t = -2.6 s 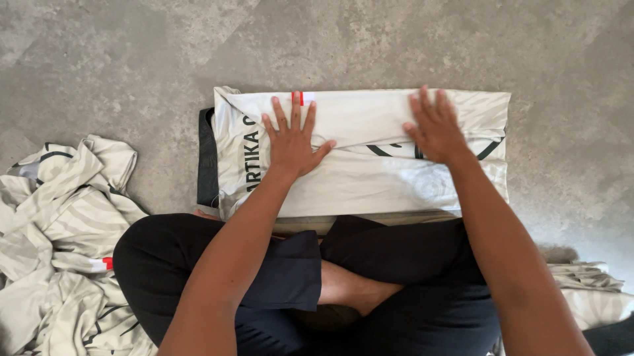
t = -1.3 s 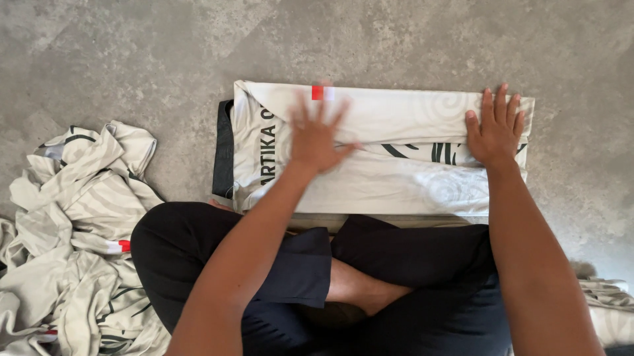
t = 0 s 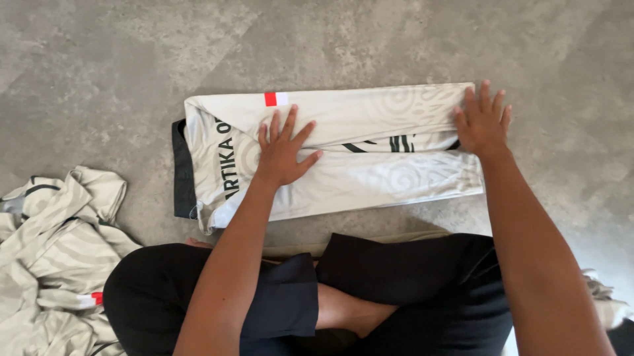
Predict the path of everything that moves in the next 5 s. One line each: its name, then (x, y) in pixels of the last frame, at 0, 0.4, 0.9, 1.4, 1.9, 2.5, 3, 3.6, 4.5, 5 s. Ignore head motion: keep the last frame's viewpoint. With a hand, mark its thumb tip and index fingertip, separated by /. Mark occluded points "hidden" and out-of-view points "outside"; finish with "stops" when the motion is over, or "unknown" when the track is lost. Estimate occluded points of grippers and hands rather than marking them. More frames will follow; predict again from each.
left hand: (320, 156)/(314, 125) (307, 144)/(303, 141) (301, 142)/(304, 138) (311, 139)/(304, 134) (303, 127)/(289, 105) (319, 132)/(301, 104) (319, 138)/(303, 109) unknown
right hand: (456, 110)/(470, 91) (478, 119)/(479, 120) (474, 112)/(478, 114) (476, 115)/(479, 104) (477, 113)/(475, 92) (420, 111)/(429, 86) (434, 111)/(442, 89) (370, 138)/(367, 109) (383, 129)/(378, 105) (373, 129)/(372, 102)

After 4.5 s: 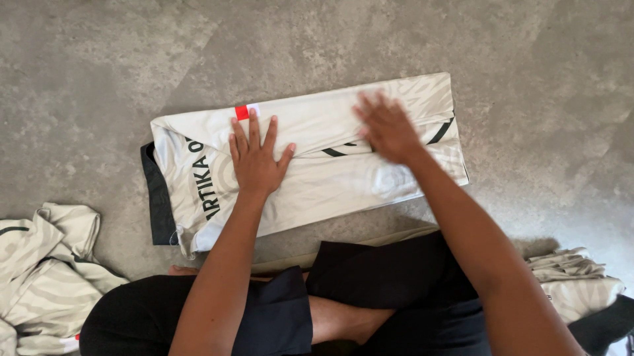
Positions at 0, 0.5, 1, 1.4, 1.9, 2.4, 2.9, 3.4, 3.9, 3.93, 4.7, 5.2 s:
off-white patterned polo shirt with dark collar: (307, 159) (307, 159) (307, 159) (307, 159) (307, 159) (307, 159) (291, 170) (290, 165) (283, 169) (283, 169) (255, 171) (249, 171)
left hand: (293, 147)/(274, 120) (293, 146)/(275, 119) (293, 146)/(275, 116) (286, 145)/(269, 116) (251, 154)/(231, 124) (337, 172)/(330, 160) (403, 115)/(414, 112) (403, 112)/(406, 113) (369, 105)/(380, 111) (372, 107)/(380, 113) (329, 158)/(312, 157) (333, 200)/(324, 208)
right hand: (359, 131)/(352, 107) (348, 133)/(345, 105) (420, 99)/(425, 78) (382, 120)/(391, 89) (375, 118)/(369, 99) (432, 145)/(439, 150) (422, 173)/(431, 172) (427, 171)/(439, 174) (414, 171)/(431, 168) (409, 173)/(424, 169) (356, 164)/(353, 160) (354, 158)/(351, 144)

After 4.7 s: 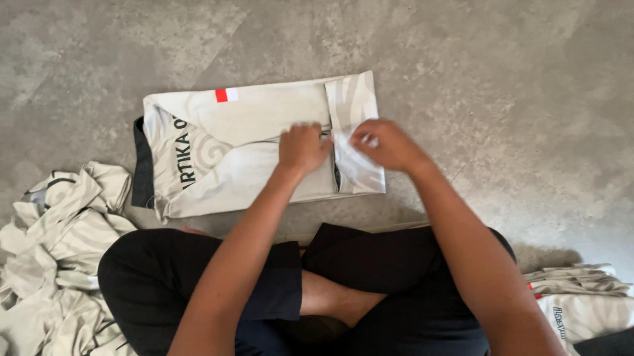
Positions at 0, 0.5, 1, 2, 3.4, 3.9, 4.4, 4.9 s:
left hand: (333, 140)/(318, 139) (334, 183)/(326, 189) (342, 188)/(329, 189) (320, 81)/(322, 72) (369, 156)/(354, 122) (370, 158)/(355, 124) (371, 158)/(355, 124) (359, 153)/(349, 124)
right hand: (354, 145)/(352, 141) (356, 142)/(355, 129) (344, 143)/(341, 115) (330, 201)/(326, 162) (387, 122)/(389, 114) (365, 122)/(374, 120) (362, 123)/(365, 100) (363, 130)/(360, 99)

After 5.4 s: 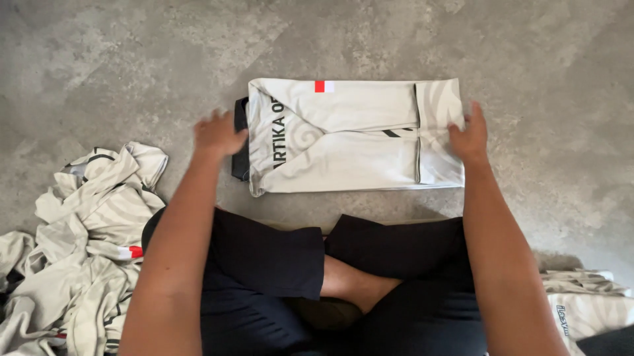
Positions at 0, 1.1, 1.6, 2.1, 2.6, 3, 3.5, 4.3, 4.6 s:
off-white patterned polo shirt with dark collar: (351, 135) (349, 136) (343, 135) (312, 133) (294, 132) (287, 130) (283, 135) (331, 163) (333, 170)
left hand: (248, 131)/(231, 114) (251, 134)/(230, 136) (251, 133)/(233, 128) (255, 140)/(243, 128) (254, 140)/(241, 128) (249, 138)/(238, 126) (242, 161)/(241, 165) (262, 144)/(259, 146) (292, 182)/(282, 177)
right hand: (452, 124)/(475, 103) (454, 117)/(461, 113) (436, 111)/(443, 104) (350, 110)/(356, 96) (275, 114)/(280, 94) (224, 114)/(248, 113) (277, 109)/(278, 84) (369, 159)/(388, 152) (362, 182)/(379, 176)

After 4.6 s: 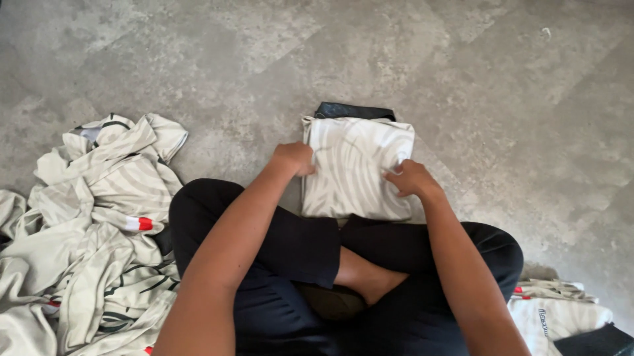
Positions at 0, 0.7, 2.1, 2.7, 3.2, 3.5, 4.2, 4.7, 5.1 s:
left hand: (315, 170)/(304, 166) (316, 123)/(313, 114) (329, 128)/(308, 118) (307, 117)/(299, 119) (353, 145)/(345, 118) (351, 148)/(343, 121) (348, 134)/(335, 111) stops
right hand: (385, 176)/(398, 174) (398, 140)/(406, 129) (397, 133)/(398, 123) (393, 134)/(397, 118) (352, 150)/(348, 131) (373, 133)/(378, 123) (371, 130)/(379, 116) (370, 131)/(379, 112) (368, 132)/(378, 119)

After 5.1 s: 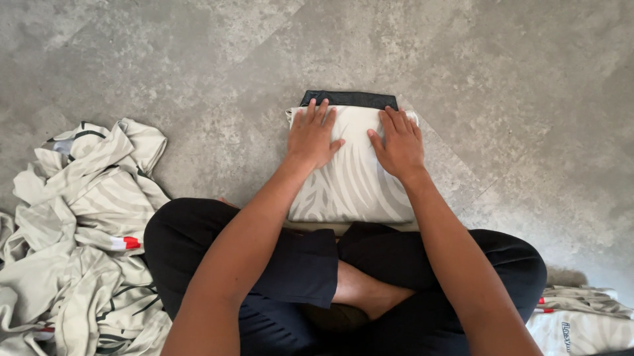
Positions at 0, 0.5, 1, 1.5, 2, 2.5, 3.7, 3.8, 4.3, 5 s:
off-white patterned polo shirt with dark collar: (354, 159) (354, 159) (354, 159) (353, 170) (354, 185) (356, 188) (356, 164) (356, 164) (366, 160) (370, 139)
left hand: (343, 141)/(333, 112) (320, 120)/(309, 102) (326, 142)/(311, 125) (305, 182)/(285, 179) (314, 188)/(297, 184) (319, 178)/(310, 178) (315, 133)/(310, 124) (320, 129)/(315, 119) (355, 144)/(350, 143) (294, 98)/(302, 110)
right hand: (369, 134)/(382, 114) (369, 137)/(383, 113) (344, 160)/(343, 131) (363, 169)/(359, 151) (373, 207)/(371, 194) (315, 239)/(330, 204) (333, 170)/(336, 162) (327, 163)/(342, 147) (338, 139)/(348, 134) (383, 129)/(380, 113)

